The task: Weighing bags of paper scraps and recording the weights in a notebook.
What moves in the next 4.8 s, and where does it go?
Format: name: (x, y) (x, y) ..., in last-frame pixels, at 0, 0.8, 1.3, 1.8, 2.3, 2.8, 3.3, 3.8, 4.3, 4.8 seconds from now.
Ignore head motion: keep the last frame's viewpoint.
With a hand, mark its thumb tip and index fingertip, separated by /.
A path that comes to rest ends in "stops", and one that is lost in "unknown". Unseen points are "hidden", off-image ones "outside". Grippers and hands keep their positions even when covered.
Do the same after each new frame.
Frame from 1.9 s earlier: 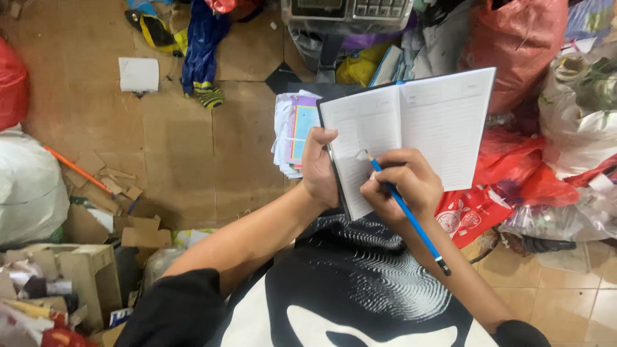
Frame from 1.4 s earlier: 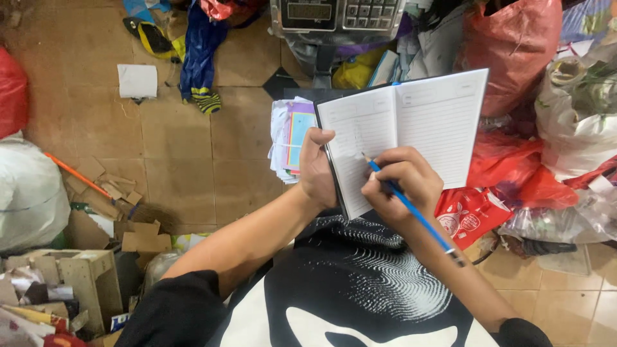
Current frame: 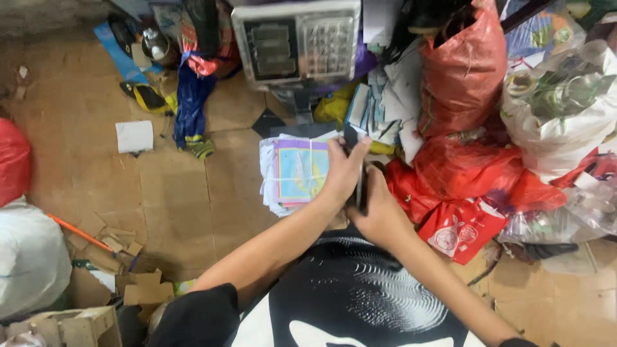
black-covered notebook: (357, 169) outside outside outside stops
tied bundle of papers: (301, 173) (301, 173) (301, 173) (301, 173) (301, 173) (303, 160) (307, 166) (307, 169) (405, 208) (510, 300)
left hand: (366, 140)/(351, 139) (429, 193)/(436, 165) (486, 154)/(488, 134) (388, 192)/(387, 178) (296, 198)/(292, 176) (276, 250)/(272, 237) (277, 234)/(277, 226) (276, 239)/(276, 233) (277, 235)/(278, 230) (344, 188)/(350, 178)
right hand: (353, 204)/(366, 164) (545, 19)/outside outside (456, 187)/(455, 187) (389, 191)/(388, 187) (304, 174)/(301, 170) (304, 179)/(302, 176) (303, 183)/(308, 184) (395, 222)/(401, 228) (565, 337)/(553, 336)

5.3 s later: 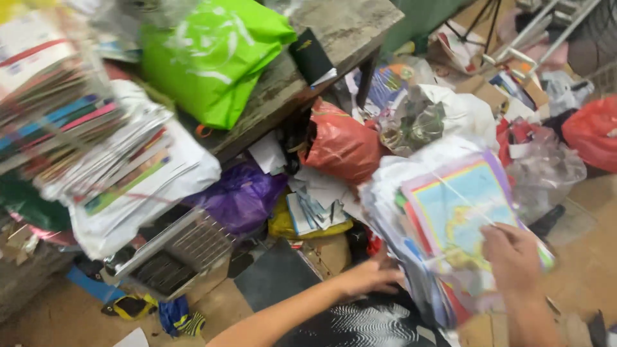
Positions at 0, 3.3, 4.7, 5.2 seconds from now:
tied bundle of papers: (453, 227) (342, 68) hidden hidden
left hand: (400, 279)/(389, 236) (344, 211)/(338, 209) (289, 304)/(285, 302) (346, 278)/(345, 275)

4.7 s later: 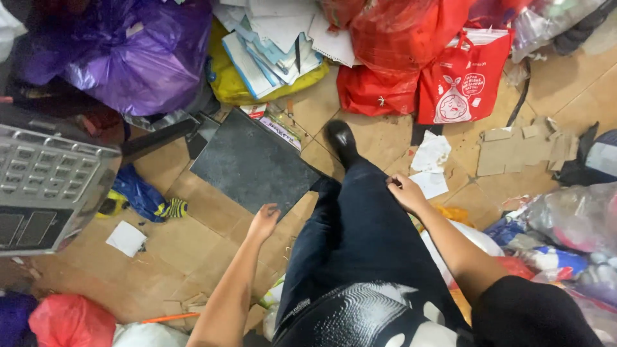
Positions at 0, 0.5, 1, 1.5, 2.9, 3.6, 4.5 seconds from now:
red printed tote bag of papers: (463, 77) (463, 77) (463, 77) (481, 67) (433, 129) (281, 220) (259, 185)
left hand: (279, 210)/(276, 204) (348, 182)/(347, 175) (414, 156)/(414, 150) (414, 153)/(413, 148) (394, 175)/(382, 139) (276, 247)/(270, 237) (257, 223)/(245, 219)
right hand: (390, 183)/(389, 180) (417, 189)/(418, 185) (470, 121)/(470, 118) (474, 34)/(480, 20) (456, 172)/(456, 168) (271, 259)/(268, 251) (298, 195)/(301, 175)

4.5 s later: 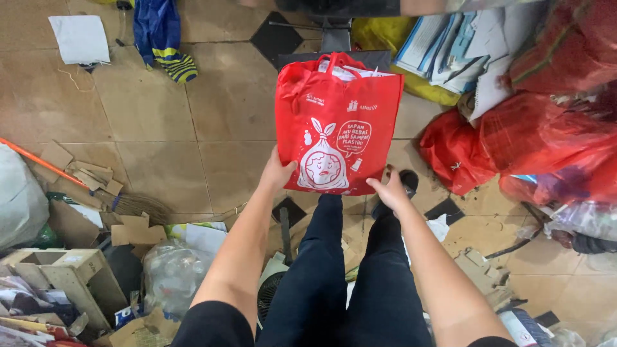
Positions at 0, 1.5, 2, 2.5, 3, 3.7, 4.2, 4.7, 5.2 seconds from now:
left hand: (295, 160)/(280, 142) (273, 214)/(270, 194) (339, 246)/(340, 223) (321, 237)/(315, 215) (313, 243)/(309, 222) (395, 262)/(397, 239) outside outside outside/(529, 151)
right hand: (368, 178)/(385, 162) (432, 289)/(432, 268) outside/(385, 334) outside/(409, 338) (459, 346)/(481, 324) outside outside outside outside/(598, 304)

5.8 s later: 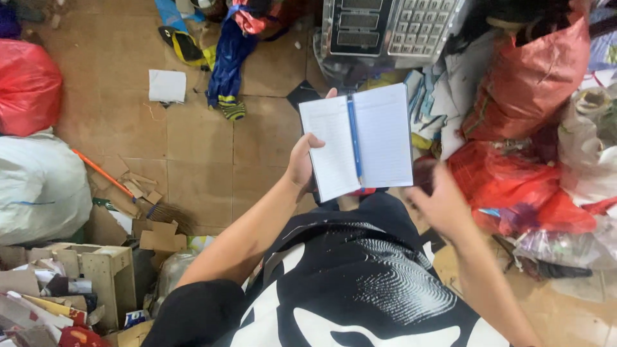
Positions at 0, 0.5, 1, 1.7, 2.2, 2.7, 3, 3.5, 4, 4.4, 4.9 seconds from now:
black-covered notebook: (356, 141) (331, 145) (326, 125) (364, 135) (373, 143) (376, 135) (377, 134) (364, 131) (356, 127) (351, 126) (351, 129)
blue pencil: (355, 140) (342, 147) (348, 125) (436, 191) (408, 189) (405, 198) (404, 197) (395, 192) (386, 193) (380, 199) (376, 202)
left hand: (319, 146)/(334, 101) (310, 141)/(331, 123) (309, 128)/(332, 103) (331, 141)/(362, 139) (328, 149)/(366, 148) (325, 143)/(365, 138) (324, 144)/(362, 141) (322, 144)/(359, 132) (315, 142)/(353, 124) (309, 142)/(350, 124) (306, 143)/(345, 123)
right hand: (406, 188)/(413, 171) (354, 177)/(356, 176) (343, 167)/(356, 143) (381, 171)/(389, 166) (353, 173)/(359, 170) (344, 164)/(355, 166) (343, 162)/(354, 164) (334, 161)/(345, 162) (329, 160)/(339, 161) (324, 162)/(334, 163) (321, 165)/(331, 166)

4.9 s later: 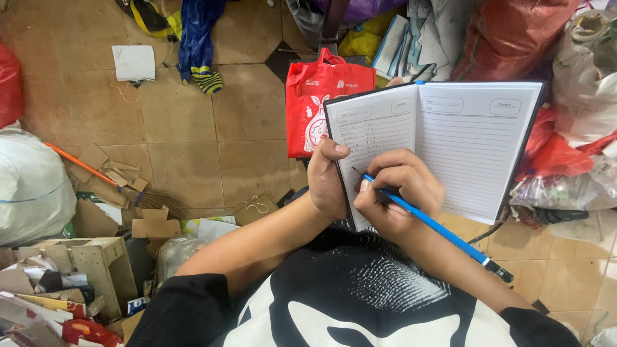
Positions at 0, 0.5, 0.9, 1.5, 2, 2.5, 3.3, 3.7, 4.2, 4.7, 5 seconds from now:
black-covered notebook: (420, 152) (425, 153) (425, 153) (423, 153) (421, 148) (421, 149) (428, 154) (432, 152) (450, 156) (490, 159) (507, 162)
blue pencil: (433, 225) (430, 227) (434, 229) (426, 229) (428, 224) (425, 225) (432, 238) (432, 235) (480, 243) (517, 250) (537, 252)
left hand: (340, 149)/(383, 125) (342, 150)/(385, 127) (342, 149)/(386, 127) (339, 148)/(383, 124) (338, 146)/(383, 122) (338, 142)/(386, 115) (344, 148)/(394, 117) (350, 143)/(399, 115) (369, 145)/(416, 127) (417, 158)/(458, 134) (436, 164)/(472, 139)
right hand: (364, 179)/(379, 182) (363, 179)/(380, 183) (365, 179)/(381, 183) (362, 180)/(378, 184) (362, 178)/(376, 182) (363, 174)/(378, 180) (367, 178)/(382, 185) (371, 172)/(386, 181) (404, 182)/(427, 188) (464, 196)/(487, 206) (481, 204)/(506, 211)

